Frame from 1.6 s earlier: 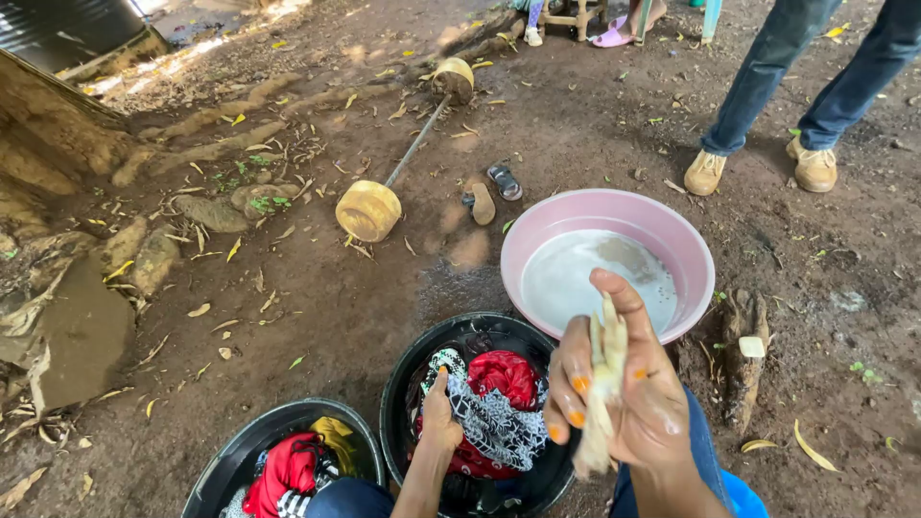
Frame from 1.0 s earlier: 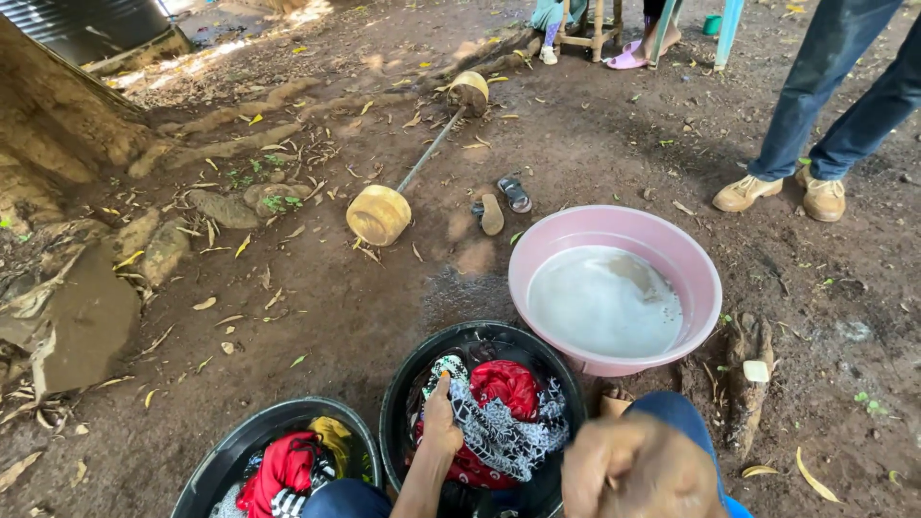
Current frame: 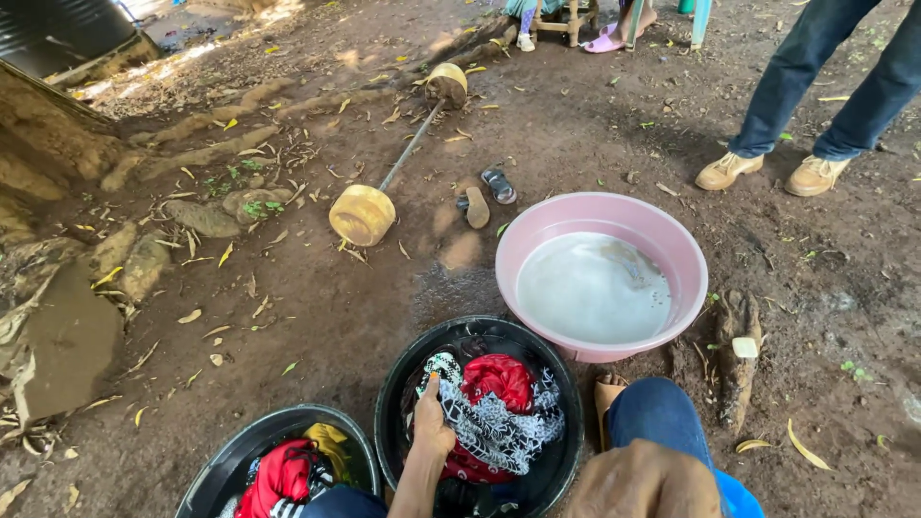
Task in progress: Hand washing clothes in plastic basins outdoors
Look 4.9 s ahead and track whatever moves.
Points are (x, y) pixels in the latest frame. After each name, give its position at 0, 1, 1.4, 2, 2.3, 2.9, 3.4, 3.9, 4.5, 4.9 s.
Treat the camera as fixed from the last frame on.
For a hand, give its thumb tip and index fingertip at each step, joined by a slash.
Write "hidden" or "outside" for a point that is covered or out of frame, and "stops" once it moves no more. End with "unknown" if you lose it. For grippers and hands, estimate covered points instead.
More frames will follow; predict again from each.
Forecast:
black-and-white net-patterned garment: (497, 426) (480, 397) (475, 406) (500, 429) (478, 429) (502, 418) (506, 424) (513, 417) (503, 424) (480, 382)
left hand: (436, 374)/(446, 370) (431, 361)/(404, 361) (442, 366)/(440, 365) (464, 368)/(470, 385) (457, 360)/(455, 380) (463, 368)/(457, 369) (474, 364)/(484, 371) (462, 367)/(463, 383) (492, 374)/(482, 372) (410, 362)/(395, 357)
right hand: (666, 449)/(658, 480) (498, 357)/(490, 352) (442, 433)/(432, 407) (470, 360)/(481, 374) (468, 395)/(481, 412) (445, 431)/(444, 422) (467, 372)/(486, 390) (453, 407)/(469, 419) (473, 347)/(493, 367) (515, 349)/(511, 330)

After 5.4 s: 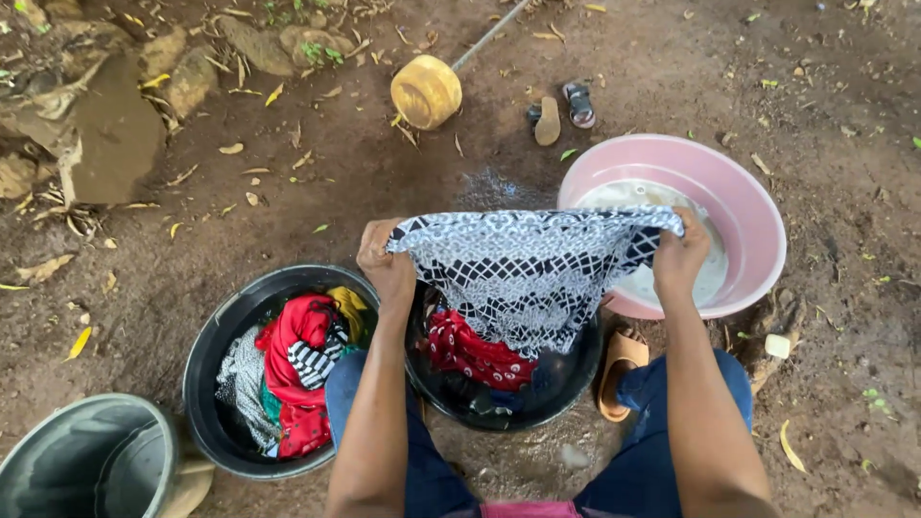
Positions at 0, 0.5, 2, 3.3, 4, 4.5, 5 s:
black-and-white net-patterned garment: (521, 270) (507, 314) (512, 317) (510, 346) (516, 336) (522, 345) (522, 336)
left hand: (394, 222)/(402, 227) (492, 251)/(493, 246) (485, 261)/(493, 263) (483, 260)/(499, 279) (503, 267)/(510, 272) (503, 270)/(511, 288) (513, 274)/(525, 283)
right hand: (662, 221)/(658, 218) (523, 274)/(512, 247) (481, 315)/(481, 311) (493, 302)/(499, 312) (514, 271)/(526, 294) (499, 289)/(500, 292) (521, 262)/(528, 285)

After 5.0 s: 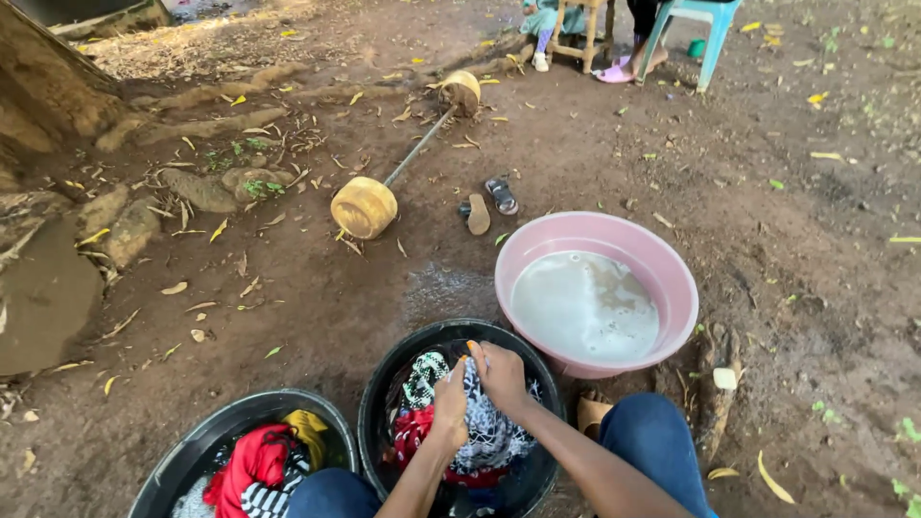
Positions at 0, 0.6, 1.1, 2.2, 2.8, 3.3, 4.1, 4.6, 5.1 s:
black-and-white net-patterned garment: (485, 424) (483, 420) (473, 433) (483, 415) (480, 409) (476, 429) (482, 422) (499, 448) (486, 451)
left hand: (465, 364)/(478, 370) (457, 370)/(437, 351) (450, 358)/(462, 375) (413, 399)/(425, 391) (442, 378)/(426, 368) (436, 361)/(441, 366) (463, 381)/(452, 365) (486, 408)/(492, 411) (471, 412)/(474, 420)
right hand: (470, 351)/(482, 372) (470, 356)/(475, 353) (447, 409)/(449, 369) (494, 388)/(504, 368) (495, 377)/(499, 346) (438, 408)/(439, 415) (490, 345)/(493, 355) (486, 408)/(478, 407) (481, 414)/(483, 408)

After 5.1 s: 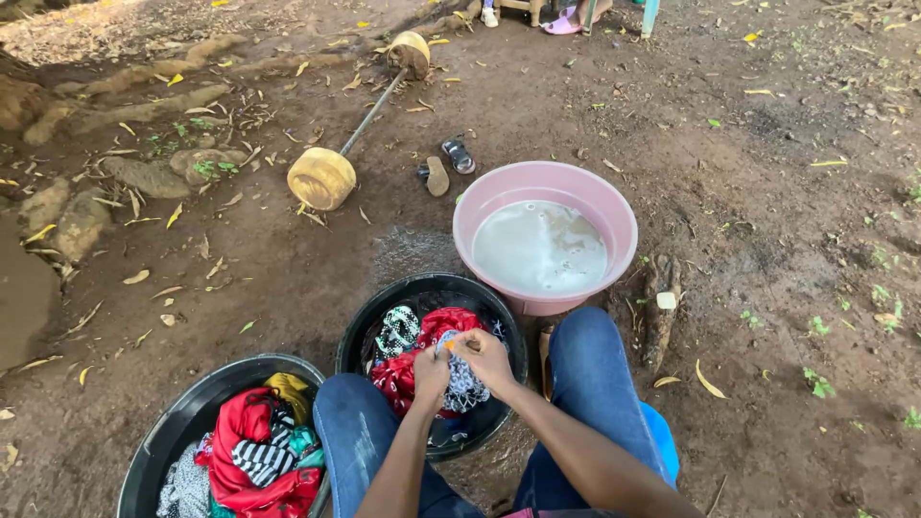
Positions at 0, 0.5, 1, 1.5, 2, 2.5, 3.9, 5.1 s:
black-and-white net-patterned garment: (462, 378) (456, 375) (446, 369) (440, 355) (440, 357) (434, 349) (432, 377) (429, 356)
left hand: (446, 349)/(451, 356) (429, 348)/(433, 351) (396, 329)/(405, 340) (347, 333)/(360, 347) (355, 331)/(356, 356) (337, 307)/(345, 315) (379, 299)/(378, 295) (430, 323)/(420, 299)
right hand: (452, 344)/(454, 339) (471, 334)/(465, 329) (468, 337)/(471, 325) (515, 314)/(507, 303) (504, 317)/(497, 309) (508, 314)/(502, 304) (482, 352)/(462, 335) (436, 316)/(430, 322)

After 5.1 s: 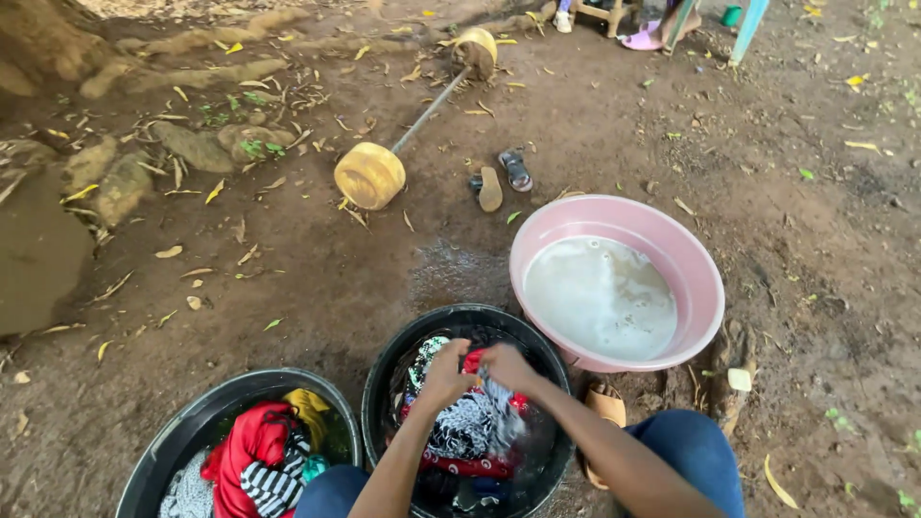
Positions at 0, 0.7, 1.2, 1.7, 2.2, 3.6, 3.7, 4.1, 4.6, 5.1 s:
black-and-white net-patterned garment: (472, 414) (497, 418) (463, 430) (495, 429) (497, 430) (490, 442) (488, 435) (501, 396) (493, 441) (488, 439)
left hand: (480, 378)/(472, 346) (504, 386)/(484, 394) (484, 339)/(494, 352) (499, 358)/(507, 363) (520, 425)/(501, 403) (470, 370)/(473, 369) (472, 373)/(472, 361) (460, 363)/(443, 354) (473, 367)/(466, 374) (472, 356)/(479, 360)
right hand: (485, 366)/(477, 371) (549, 347)/(560, 344) (482, 379)/(483, 370) (504, 349)/(502, 355) (527, 368)/(522, 361) (485, 422)/(484, 402) (494, 399)/(490, 398) (556, 327)/(562, 340) (490, 370)/(497, 383) (493, 373)/(504, 383)

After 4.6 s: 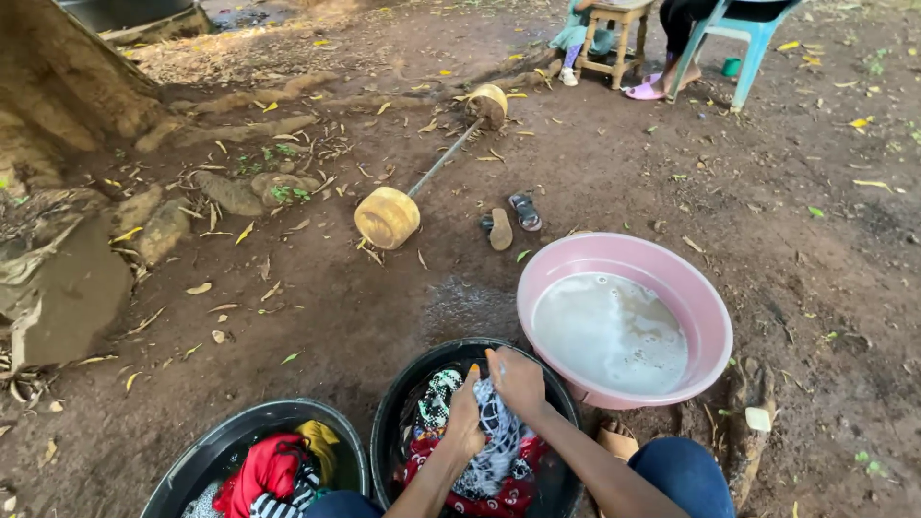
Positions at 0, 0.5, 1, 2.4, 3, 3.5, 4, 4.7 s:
black-and-white net-patterned garment: (494, 435) (486, 428) (498, 452) (488, 454) (483, 434) (486, 430) (485, 422) (508, 410)
left hand: (474, 368)/(470, 378) (471, 352)/(478, 357) (474, 361)/(492, 377) (464, 366)/(470, 379) (458, 357)/(450, 364) (467, 362)/(457, 361) (460, 359)/(458, 358) (486, 377)/(486, 380)
right hand: (487, 364)/(494, 377) (489, 365)/(500, 375) (474, 381)/(486, 390) (458, 399)/(461, 379) (474, 378)/(481, 384) (483, 373)/(489, 372) (488, 362)/(495, 360) (524, 332)/(520, 330)

